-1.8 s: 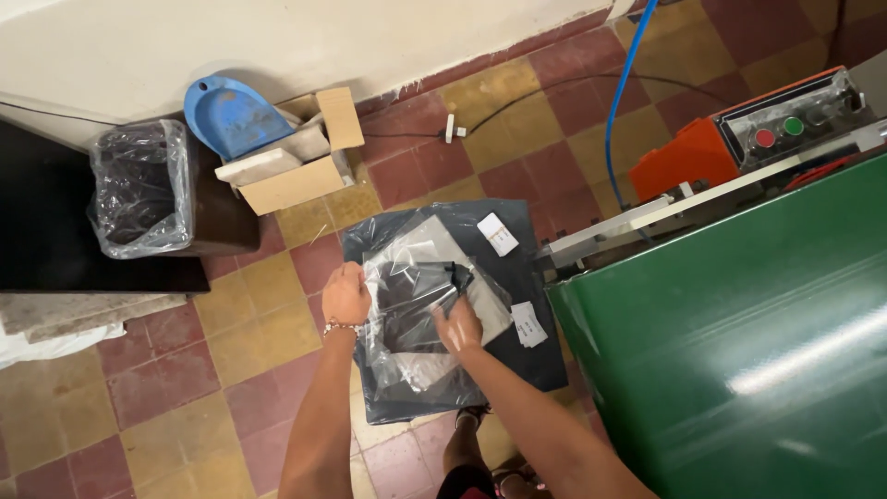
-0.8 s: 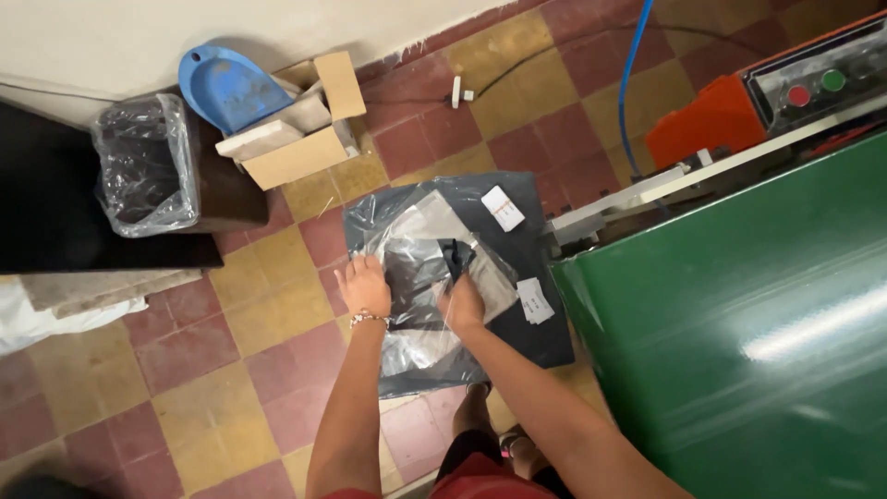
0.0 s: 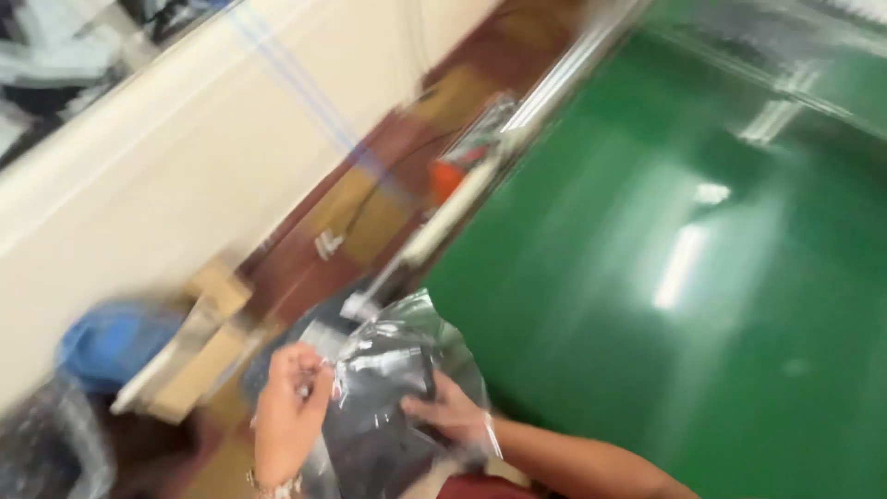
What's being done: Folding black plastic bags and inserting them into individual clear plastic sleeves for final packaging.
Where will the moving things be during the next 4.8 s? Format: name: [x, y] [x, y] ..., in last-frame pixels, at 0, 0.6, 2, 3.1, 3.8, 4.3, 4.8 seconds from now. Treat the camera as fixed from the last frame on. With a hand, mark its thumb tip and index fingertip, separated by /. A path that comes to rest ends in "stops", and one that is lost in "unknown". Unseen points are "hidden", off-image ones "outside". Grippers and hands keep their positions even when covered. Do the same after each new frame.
folded black plastic bags: [385, 416] outside [648, 489] outside outside [643, 483] [647, 470]
clear plastic sleeve: [395, 381] [648, 381] [649, 358] [648, 351] [650, 360] [652, 363] [692, 413]
left hand: [328, 372]/[317, 357] [616, 313]/[607, 276] [682, 430]/[687, 404] [670, 411]/[659, 415] [677, 412]/[671, 413] [695, 434]/[698, 425] [741, 482]/[743, 486]
right hand: [406, 402]/[402, 376] outside outside/[702, 482] outside outside [676, 492]/[685, 459] [676, 479]/[670, 460]

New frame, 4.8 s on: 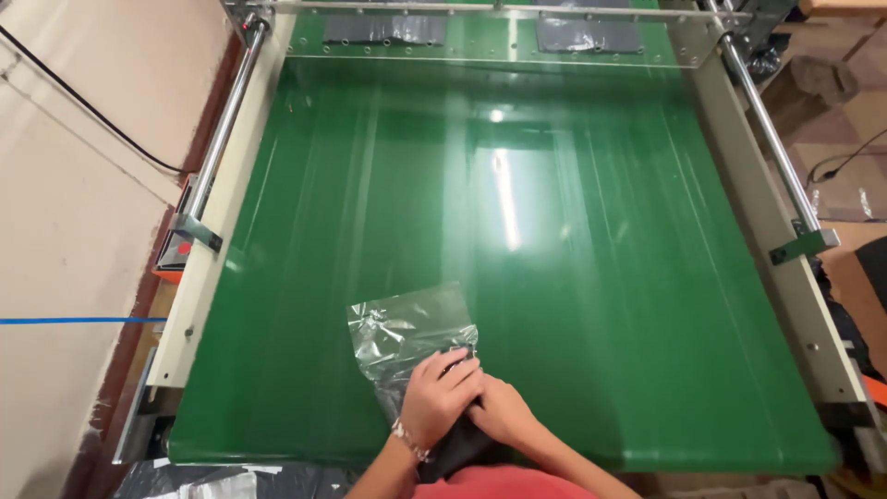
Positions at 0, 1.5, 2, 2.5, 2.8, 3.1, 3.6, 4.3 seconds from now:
folded black plastic bags: [437, 413] [403, 348] [423, 347] stops
clear plastic sleeve: [414, 353] [401, 358] [426, 364] [426, 364] [426, 364] [426, 364] [435, 355] [440, 352]
small white paper label: hidden hidden hidden [263, 458] outside outside [509, 435] [493, 413]
left hand: [473, 378]/[478, 380] [348, 453]/[358, 464] [261, 462]/[244, 467] [252, 461]/[251, 464] outside [417, 478]/[409, 474] [461, 385]/[455, 388] [458, 383]/[452, 389]
right hand: [469, 400]/[465, 387] [477, 296]/[492, 311] [531, 373]/[530, 361] [520, 414]/[521, 410] outside [457, 490]/[456, 492] [513, 430]/[514, 417] [496, 411]/[490, 392]

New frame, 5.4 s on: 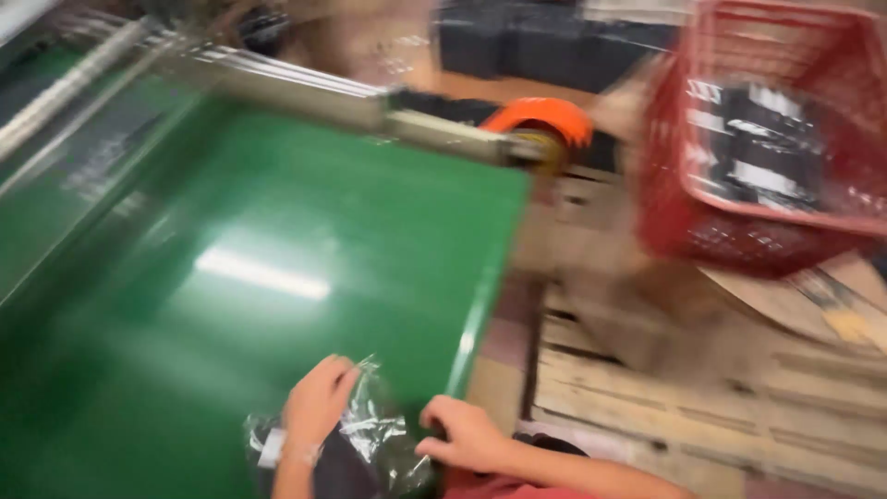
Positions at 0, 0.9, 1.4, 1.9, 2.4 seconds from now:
folded black plastic bags: [322, 460] [751, 217] [725, 190] [754, 193] [754, 193]
clear plastic sleeve: [340, 444] [766, 212] [730, 184] [755, 190] [755, 190]
small white paper label: [273, 448] [774, 236] [726, 185] [728, 194] [728, 194]
left hand: [356, 371]/[353, 381] [615, 347]/[619, 340] [758, 303]/[753, 306] unknown
right hand: [417, 450]/[426, 426] [815, 252]/[822, 227] [763, 182]/[765, 178] outside [849, 327]/[879, 326]

